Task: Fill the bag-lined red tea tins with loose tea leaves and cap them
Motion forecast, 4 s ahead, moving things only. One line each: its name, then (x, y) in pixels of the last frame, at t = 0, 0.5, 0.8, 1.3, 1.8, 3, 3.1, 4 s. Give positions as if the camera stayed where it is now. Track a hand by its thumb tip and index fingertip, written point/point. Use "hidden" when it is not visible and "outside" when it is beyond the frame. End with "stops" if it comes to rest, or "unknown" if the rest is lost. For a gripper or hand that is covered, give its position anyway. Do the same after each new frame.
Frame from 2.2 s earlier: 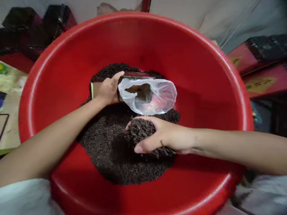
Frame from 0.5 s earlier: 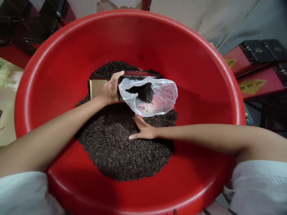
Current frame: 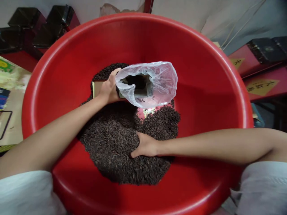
red tea tin lined with a plastic bag: (135, 85) (134, 85) (134, 86) (133, 85) (125, 67) (91, 31) (91, 30) (109, 37)
black tin lid with gold interior: (99, 90) (99, 90) (99, 90) (99, 90) (99, 90) (120, 77) (123, 63) hidden
right hand: (130, 158)/(130, 141) (129, 152)/(129, 142) (142, 108)/(136, 107) (142, 85)/(139, 81) (132, 136)/(132, 116) (131, 72)/(132, 71) (133, 64)/(135, 64) unknown

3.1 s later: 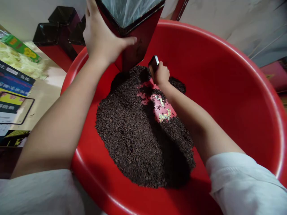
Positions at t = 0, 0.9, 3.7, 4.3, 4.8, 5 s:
red tea tin lined with a plastic bag: (131, 30) (151, 38) (147, 73) (149, 73) (152, 84) (154, 86)
left hand: (121, 51)/outside (143, 60)/(133, 13) (140, 90)/(130, 60) (142, 90)/(131, 59) (142, 94)/(143, 68) (142, 96)/(146, 70)

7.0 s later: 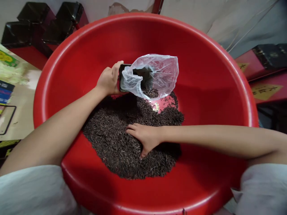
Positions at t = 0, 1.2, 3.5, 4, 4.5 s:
red tea tin lined with a plastic bag: (135, 79) (135, 82) (128, 79) (130, 78) (131, 74)
left hand: (127, 92)/(121, 62) (130, 94)/(124, 65) (124, 90)/(117, 62) (128, 90)/(115, 62) (131, 89)/(120, 60)
right hand: (142, 159)/(126, 135) (160, 63)/(151, 69) unknown

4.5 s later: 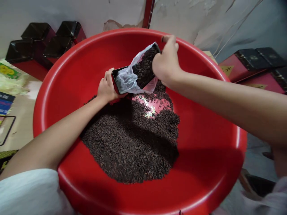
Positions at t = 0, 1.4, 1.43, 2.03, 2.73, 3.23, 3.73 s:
red tea tin lined with a plastic bag: (126, 81) (123, 76) (123, 76) (126, 83) (127, 87) stops
black tin lid with gold interior: (146, 66) (165, 52) (167, 56) (158, 108) (146, 107) stops
left hand: (127, 94)/(115, 69) (125, 91)/(111, 67) (125, 91)/(110, 67) (124, 96)/(110, 70) (121, 96)/(114, 74) (122, 95)/(114, 74) (121, 95)/(115, 76)
right hand: (155, 59)/(152, 39) (185, 36)/(185, 19) (187, 38)/(189, 19) (163, 98)/(158, 99) (134, 124)/(126, 114) (121, 121)/(123, 109) (132, 151)/(128, 138)

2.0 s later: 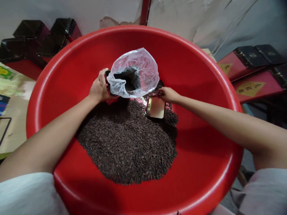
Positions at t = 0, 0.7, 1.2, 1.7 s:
black tin lid with gold interior: (156, 107) (144, 107) stops
left hand: (121, 96)/(107, 70) (119, 95)/(112, 74) (119, 95)/(111, 73) (119, 95)/(113, 75)
right hand: (161, 98)/(156, 98) (133, 123)/(124, 114) (119, 121)/(121, 109) (130, 152)/(126, 139)

